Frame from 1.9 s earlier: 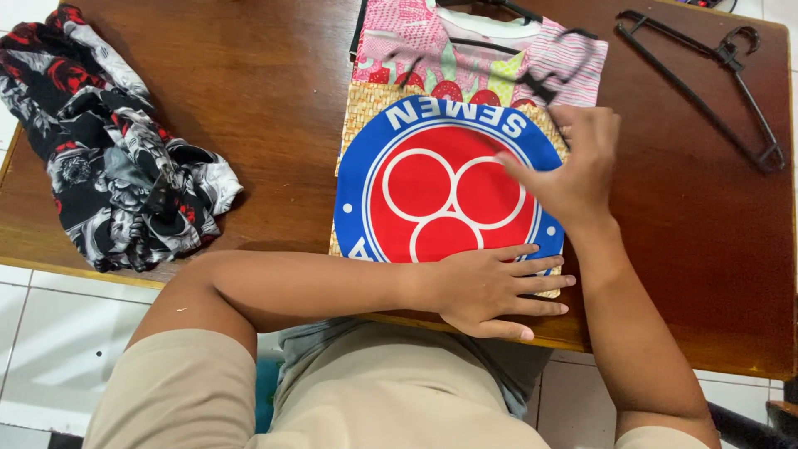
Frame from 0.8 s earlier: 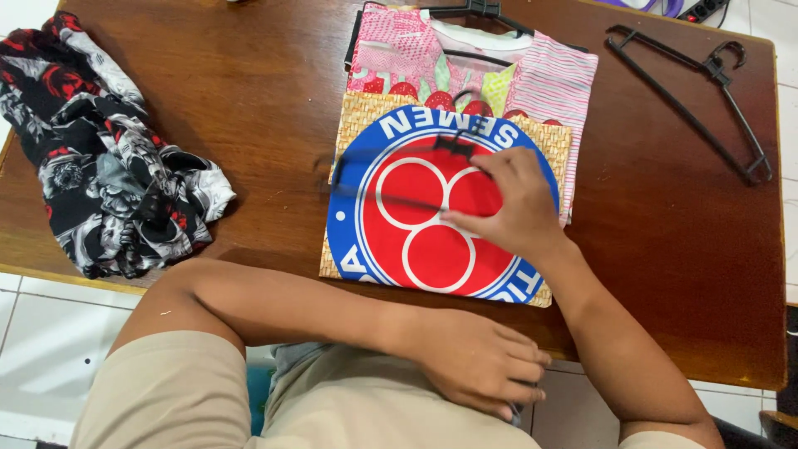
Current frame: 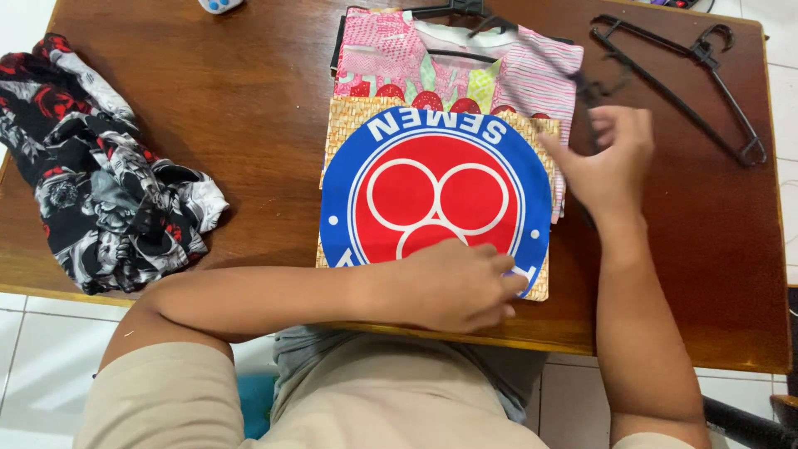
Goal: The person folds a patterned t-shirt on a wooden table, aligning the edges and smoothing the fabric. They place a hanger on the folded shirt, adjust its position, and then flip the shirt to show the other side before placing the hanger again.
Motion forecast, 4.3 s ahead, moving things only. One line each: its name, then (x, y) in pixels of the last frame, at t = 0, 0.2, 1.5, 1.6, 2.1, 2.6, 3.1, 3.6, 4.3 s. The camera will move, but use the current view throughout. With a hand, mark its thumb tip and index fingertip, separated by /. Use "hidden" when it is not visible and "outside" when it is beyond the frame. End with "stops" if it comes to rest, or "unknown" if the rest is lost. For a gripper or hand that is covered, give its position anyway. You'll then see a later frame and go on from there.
tan cement-logo t-shirt: (436, 197) (436, 197) (417, 185) (417, 185) (418, 189) (405, 192) (471, 220) (491, 134) (452, 160)
black plastic hanger: (561, 110) (601, 114) (598, 121) stops
left hand: (511, 314)/(505, 289) (499, 307)/(505, 271) (500, 177)/(486, 172) (526, 212)/(496, 177) (504, 156)/(480, 195) (474, 146)/(461, 166) (497, 201)/(486, 216) (422, 91)/(460, 82) (372, 138)/(382, 104)
right hand: (542, 140)/(590, 117) (574, 132)/(627, 131) (527, 170)/(524, 167) (521, 169)/(511, 163) (498, 180)/(486, 175) (525, 175)/(505, 172) (483, 186)/(472, 160) (553, 154)/(490, 120) (553, 148)/(542, 139)

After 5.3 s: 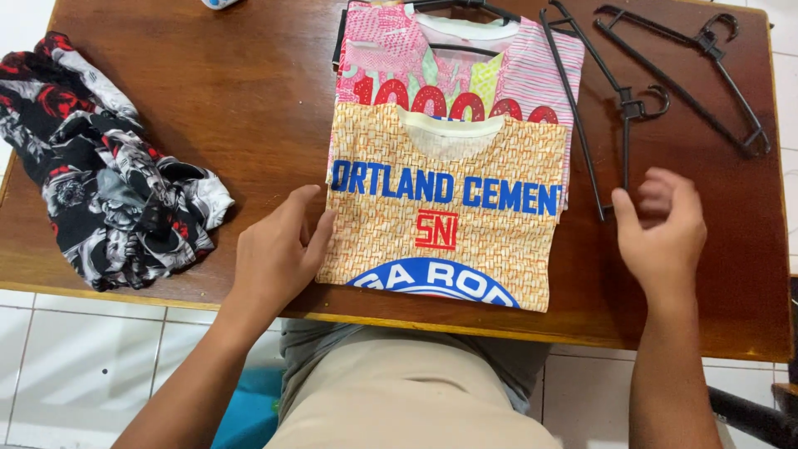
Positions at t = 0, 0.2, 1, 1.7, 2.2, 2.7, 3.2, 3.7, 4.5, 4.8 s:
black plastic hanger: (603, 112) (603, 112) (464, 174) (455, 186) (442, 218) (485, 228) (441, 172) (462, 130) stops
left hand: (333, 220)/(317, 196) (376, 259)/(377, 232) (386, 269)/(399, 233) (370, 258)/(355, 232) (319, 205)/(316, 217) (337, 200)/(340, 206) (484, 311)/(523, 299) (481, 333)/(528, 307) stops
right hand: (614, 196)/(640, 176) (584, 193)/(633, 156) (505, 248)/(528, 191) (474, 235)/(499, 188) (467, 258)/(482, 207) (511, 279)/(535, 233) (475, 207)/(483, 147) (476, 178)/(504, 123) stops

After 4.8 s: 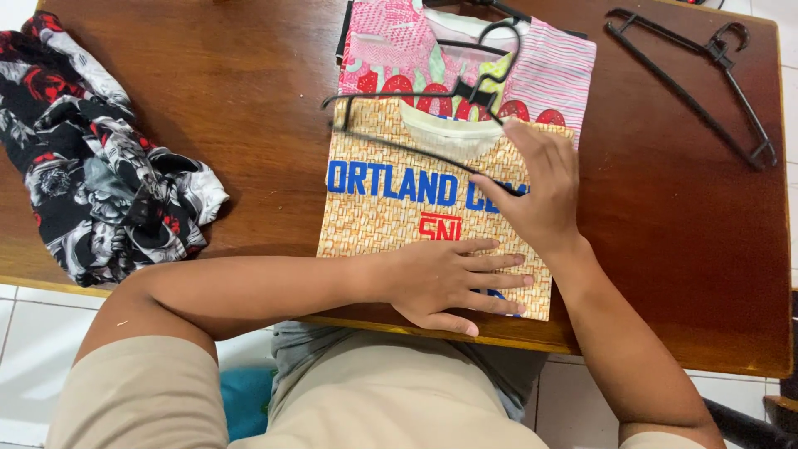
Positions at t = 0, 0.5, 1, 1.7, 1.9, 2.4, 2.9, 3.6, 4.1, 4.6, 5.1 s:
black plastic hanger: (459, 126) (454, 128) (455, 138) (515, 94) (542, 79) (557, 69) (568, 75) (466, 138) (518, 91) (464, 141) (498, 106)
right hand: (473, 174)/(502, 125) (469, 177)/(499, 130) (475, 181)/(504, 131) (518, 153)/(565, 105) (534, 139)/(586, 100) (543, 138)/(607, 101) (551, 132)/(608, 101) (488, 186)/(522, 129) (516, 150)/(564, 106) (487, 186)/(519, 130) (507, 165)/(552, 111)

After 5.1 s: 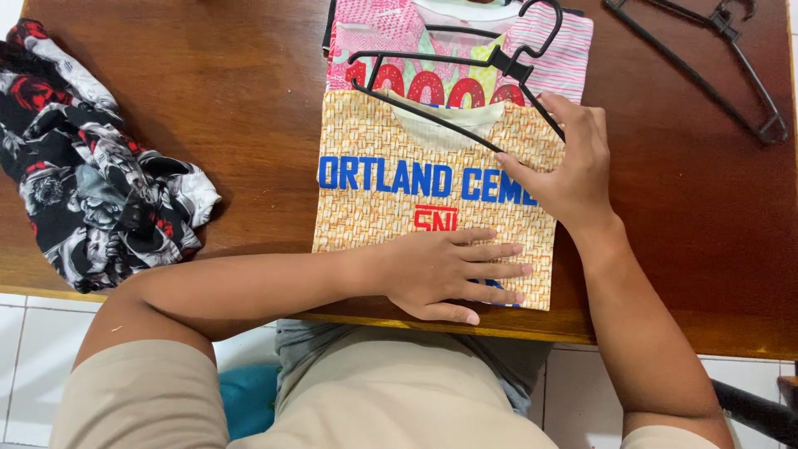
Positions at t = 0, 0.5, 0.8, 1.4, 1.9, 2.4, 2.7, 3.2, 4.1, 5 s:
black plastic hanger: (489, 95) (449, 155) (455, 134) (486, 95) (435, 182) (473, 124) (491, 102) (501, 83) (485, 97) (560, 92)
left hand: (478, 323)/(521, 301) (476, 323)/(520, 302) (475, 323)/(519, 303) (476, 322)/(520, 301) (476, 325)/(521, 302) (476, 323)/(519, 301) (475, 322)/(519, 300) (475, 322)/(519, 300) (474, 322)/(518, 301) (494, 244)/(502, 166)
right hand: (501, 155)/(544, 97) (480, 195)/(497, 136) (479, 179)/(503, 121) (494, 153)/(537, 104) (464, 223)/(478, 159) (482, 180)/(514, 120) (494, 159)/(539, 105) (507, 146)/(551, 101) (493, 154)/(531, 111) (547, 170)/(551, 113)

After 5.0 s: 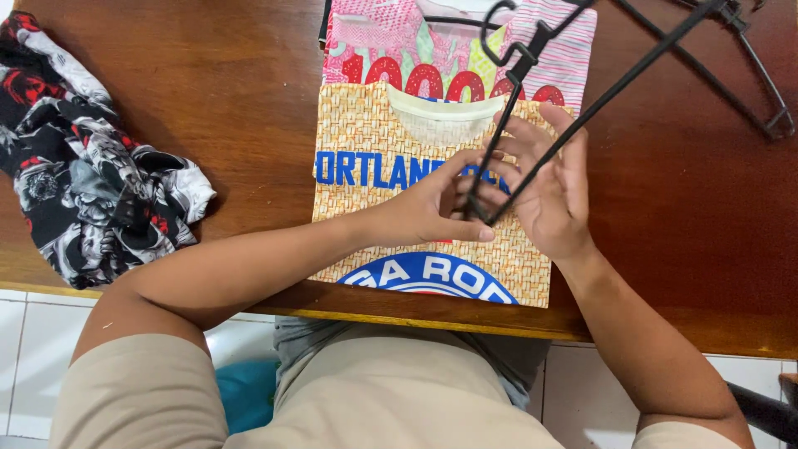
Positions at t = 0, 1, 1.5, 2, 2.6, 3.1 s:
black plastic hanger: (561, 87) (515, 86) (536, 102) (548, 87) (509, 98) (472, 110)
left hand: (493, 243)/(502, 163) (413, 147)/(436, 81) (396, 109)/(399, 112) (381, 107)/(380, 106) (378, 105)/(379, 106) (379, 98)/(379, 103)
right hand: (547, 168)/(552, 109) (701, 101)/(641, 90) (704, 104)/(661, 100) (710, 109)/(671, 101) (676, 86)/(635, 84) (621, 83)/(584, 85)

